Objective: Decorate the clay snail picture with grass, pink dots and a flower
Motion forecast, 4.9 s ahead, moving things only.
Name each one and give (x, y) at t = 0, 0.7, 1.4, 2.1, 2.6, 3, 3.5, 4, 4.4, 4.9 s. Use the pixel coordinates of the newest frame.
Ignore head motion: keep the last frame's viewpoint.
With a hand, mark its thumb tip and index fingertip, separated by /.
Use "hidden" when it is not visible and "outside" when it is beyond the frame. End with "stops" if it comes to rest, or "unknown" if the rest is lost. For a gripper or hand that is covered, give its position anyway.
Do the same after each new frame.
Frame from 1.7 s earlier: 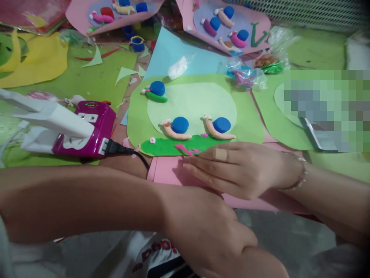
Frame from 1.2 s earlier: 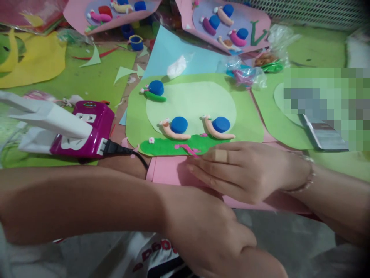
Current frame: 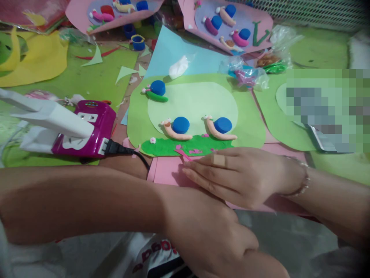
pink sculpting tool: (185, 157) (185, 157) (185, 156) (188, 153) (188, 152) (188, 152) (220, 147) (222, 151) (222, 149) (184, 148)
left hand: (232, 270)/(222, 255) (233, 276)/(227, 253) (232, 271)/(229, 254) outside/(223, 258) (232, 274)/(227, 255) (235, 274)/(229, 255) (231, 276)/(225, 258) (232, 273)/(225, 257) (233, 274)/(224, 258) (234, 274)/(228, 260)
right hand: (205, 186)/(187, 176) (208, 186)/(187, 175) (205, 184)/(186, 175) (209, 182)/(191, 171) (206, 178)/(189, 168) (208, 178)/(191, 169) (205, 149)/(196, 148) (204, 153)/(196, 150) (204, 151)/(195, 147) (210, 164)/(195, 157)

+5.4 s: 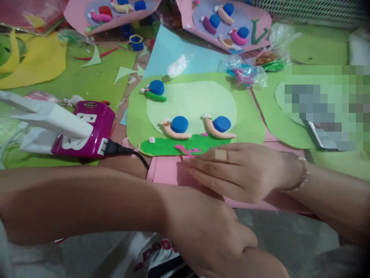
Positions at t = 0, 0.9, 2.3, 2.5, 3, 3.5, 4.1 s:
pink sculpting tool: (187, 152) (187, 153) hidden hidden (289, 176) (286, 65) hidden
bag of pink clay: hidden hidden (245, 234) (242, 193) (226, 156) (265, 76) (246, 93)
left hand: (234, 271)/(226, 256) (233, 272)/(227, 254) (241, 241)/(255, 235) (248, 202)/(247, 189) (238, 158)/(227, 153) (259, 195)/(260, 169) (259, 239)/(266, 231)

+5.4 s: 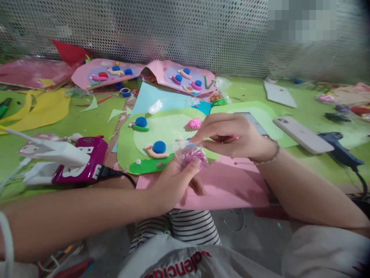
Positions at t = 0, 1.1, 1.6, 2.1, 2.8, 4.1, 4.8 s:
pink sculpting tool: (232, 138) (219, 139) (219, 146) (223, 141) (203, 143) (182, 179) hidden
bag of purple clay: (191, 158) (196, 167) (197, 168) (202, 166) (216, 187) (223, 233) (223, 237)
left hand: (200, 160)/(199, 157) (200, 166)/(197, 176) (202, 166)/(196, 178) (203, 168)/(196, 182) (212, 195)/(207, 200) (214, 234)/(212, 229) (211, 232)/(207, 232)
right hand: (203, 140)/(195, 143) (197, 156)/(192, 160) (196, 155)/(196, 163) (200, 154)/(201, 160) (180, 149)/(180, 153) (172, 171)/(162, 165) (185, 159)/(167, 157)

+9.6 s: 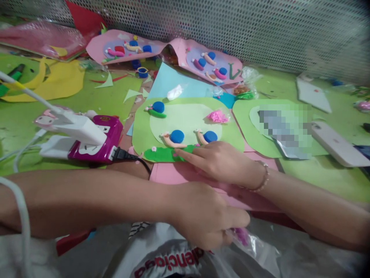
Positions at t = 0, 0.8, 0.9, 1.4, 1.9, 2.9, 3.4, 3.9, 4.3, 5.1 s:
pink sculpting tool: hidden hidden hidden (276, 158) (243, 168) (248, 169) hidden hidden hidden hidden
bag of purple clay: (245, 238) (245, 238) (244, 237) (245, 182) (227, 168) (233, 165) (235, 104) (240, 98) stops
left hand: (231, 237)/(227, 231) (234, 240)/(228, 231) (233, 239)/(227, 230) (235, 189)/(231, 195) (224, 164)/(221, 173) (227, 164)/(227, 167) (234, 174)/(228, 180) (236, 177)/(229, 181) (237, 179)/(231, 181) (238, 179)/(232, 183)
right hand: (195, 161)/(179, 152) (197, 164)/(178, 157) (196, 166)/(177, 157) (253, 140)/(242, 157) (216, 157)/(231, 164) (224, 157)/(236, 161) (243, 96)/(243, 99) (255, 103)/(245, 99) (239, 111)/(240, 109) (227, 116)/(225, 101)

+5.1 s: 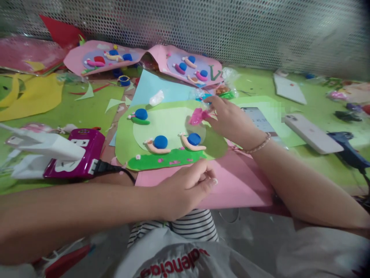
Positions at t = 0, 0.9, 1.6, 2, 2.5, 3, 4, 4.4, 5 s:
pink sculpting tool: hidden (226, 131) (231, 131) (231, 132) (226, 137) (229, 139) (222, 142) (223, 146) (239, 127)
bag of pink clay: (198, 117) (206, 164) (206, 163) (203, 161) (205, 168) (205, 173) (196, 165) (195, 162) (197, 164)
left hand: (218, 179)/(214, 184) (211, 165)/(208, 172) (206, 160)/(207, 164) (206, 161)/(209, 154) (198, 168)/(203, 165) (211, 164)/(210, 171) (213, 161)/(207, 167) (207, 153)/(204, 156) (210, 156)/(207, 158)
right hand: (209, 116)/(205, 102) (204, 146)/(202, 146) (209, 143)/(206, 150) (210, 147)/(201, 152) (210, 154)/(208, 156) (213, 163)/(210, 163) (206, 159)/(208, 159) (206, 145)/(209, 151) (212, 124)/(212, 132)

